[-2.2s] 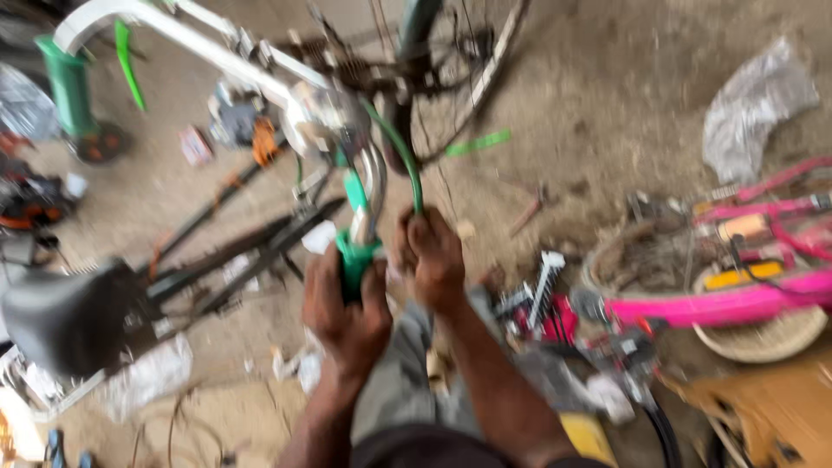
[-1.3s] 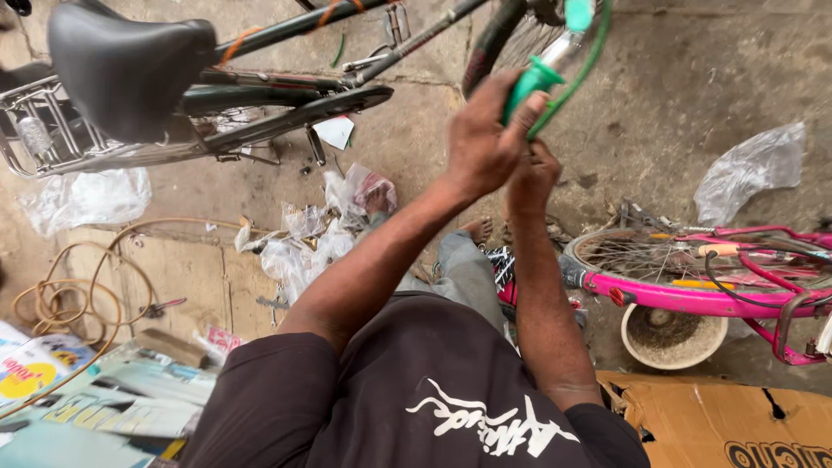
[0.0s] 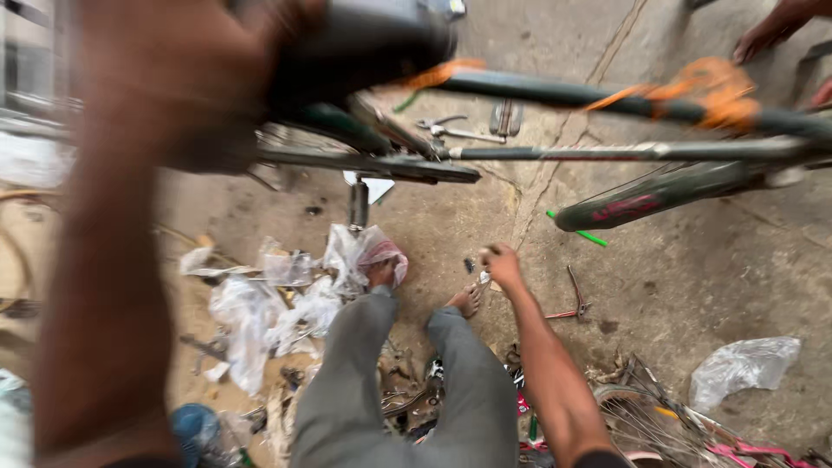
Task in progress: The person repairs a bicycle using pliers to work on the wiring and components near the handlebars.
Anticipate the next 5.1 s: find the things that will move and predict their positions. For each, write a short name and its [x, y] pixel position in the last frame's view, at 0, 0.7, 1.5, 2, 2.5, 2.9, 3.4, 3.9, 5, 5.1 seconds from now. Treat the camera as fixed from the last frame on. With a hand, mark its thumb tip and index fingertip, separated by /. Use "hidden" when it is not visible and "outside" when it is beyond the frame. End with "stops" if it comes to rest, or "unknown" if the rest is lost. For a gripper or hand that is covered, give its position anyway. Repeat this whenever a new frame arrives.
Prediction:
dark green bicycle: [546, 117] [410, 105] [546, 194] [700, 314] [799, 293] outside outside outside outside outside
metal pliers: [442, 126] [442, 126] [425, 400] outside outside outside outside outside hidden hidden
left hand: [365, 77]/outside [434, 127]/[412, 85] [386, 102]/[338, 35] [433, 158]/[377, 46] [689, 387]/[730, 346] outside outside outside outside outside
right hand: [482, 251]/[480, 243] [439, 141]/[441, 126] [478, 346]/[472, 326] outside/[600, 444] outside outside/[732, 464] outside/[789, 448] outside/[781, 460] outside outside

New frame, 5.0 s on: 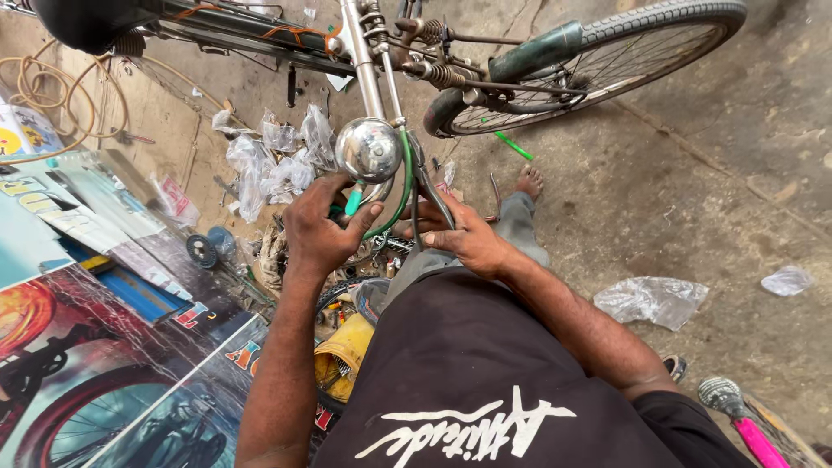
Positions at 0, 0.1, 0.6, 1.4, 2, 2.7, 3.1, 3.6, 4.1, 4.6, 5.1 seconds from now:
dark green bicycle: [279, 39] [278, 40] [282, 56] [306, 68] [307, 68] [302, 61] [300, 63] [298, 85] [293, 82] [294, 82] [302, 87]
metal pliers: [422, 185] [425, 182] [423, 178] [417, 180] [419, 181] [419, 184] [411, 198] [432, 187] [428, 191] [423, 188] [414, 189]
left hand: [380, 203]/[352, 177] [382, 202]/[354, 175] [379, 198]/[354, 178] [375, 193]/[348, 181] [376, 193]/[350, 184] [374, 190]/[349, 179] [371, 189]/[345, 180] [368, 166]/[399, 141] [379, 186]/[398, 135] [371, 191]/[397, 142] [370, 186]/[402, 145]
right hand: [425, 238]/[412, 184] [427, 242]/[416, 185] [419, 222]/[405, 197] [419, 218]/[407, 185] [417, 218]/[405, 194] [412, 226]/[407, 217] [410, 241]/[394, 207] [426, 236]/[417, 187] [429, 244]/[416, 186] [402, 231]/[403, 205] [414, 250]/[405, 187]

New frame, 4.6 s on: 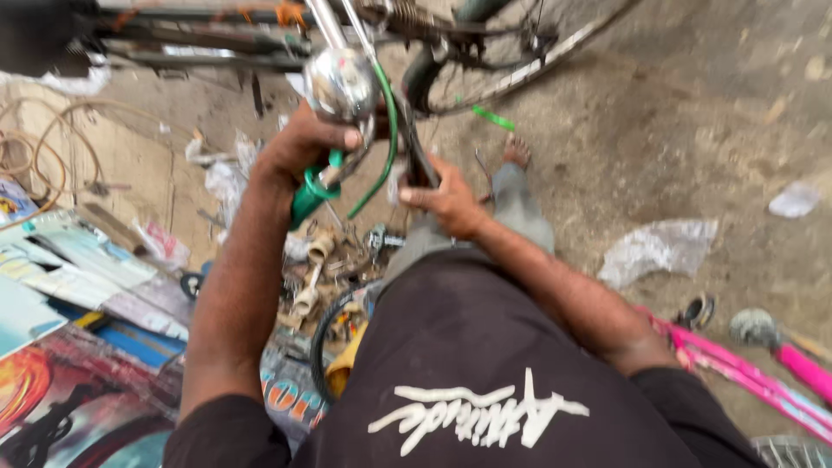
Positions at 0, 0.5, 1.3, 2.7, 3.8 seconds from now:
dark green bicycle: [247, 29] [256, 33] [261, 28] [269, 34] [266, 48]
metal pliers: [413, 143] [405, 145] [404, 144] [391, 138] [450, 164]
green brake lever sleeve: [393, 140] [393, 140] [393, 140] [388, 150] [427, 136]
left hand: [357, 141]/[375, 89] [355, 137]/[381, 92] [350, 137]/[380, 84] [349, 161]/[380, 98] [405, 144]/[363, 112]
right hand: [401, 193]/[397, 168] [418, 209]/[395, 147] [404, 199]/[390, 149] [413, 187]/[368, 157] [434, 189]/[444, 167]

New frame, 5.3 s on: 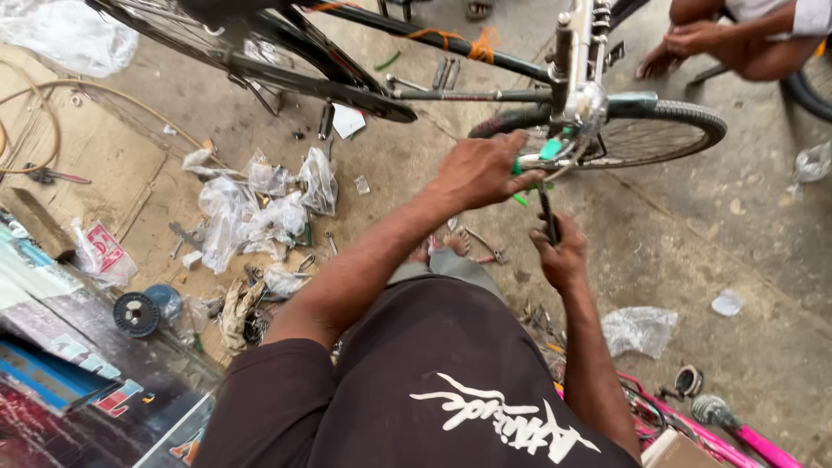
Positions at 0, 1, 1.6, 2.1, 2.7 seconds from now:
dark green bicycle: [435, 58] [324, 62] [356, 59] [373, 55] [389, 81]
metal pliers: [547, 214] [468, 265] [395, 165] [377, 184] [359, 244]
green brake lever sleeve: [530, 190] [500, 222] hidden hidden hidden
left hand: [543, 183]/[522, 143] [506, 210]/[513, 187] [502, 240]/[512, 223] [489, 209]/[488, 210] [349, 208]/[352, 201]
right hand: [534, 238]/[543, 226] [435, 278]/[453, 280] [400, 190]/[418, 179] [417, 207]/[417, 196] [362, 268]/[389, 248]

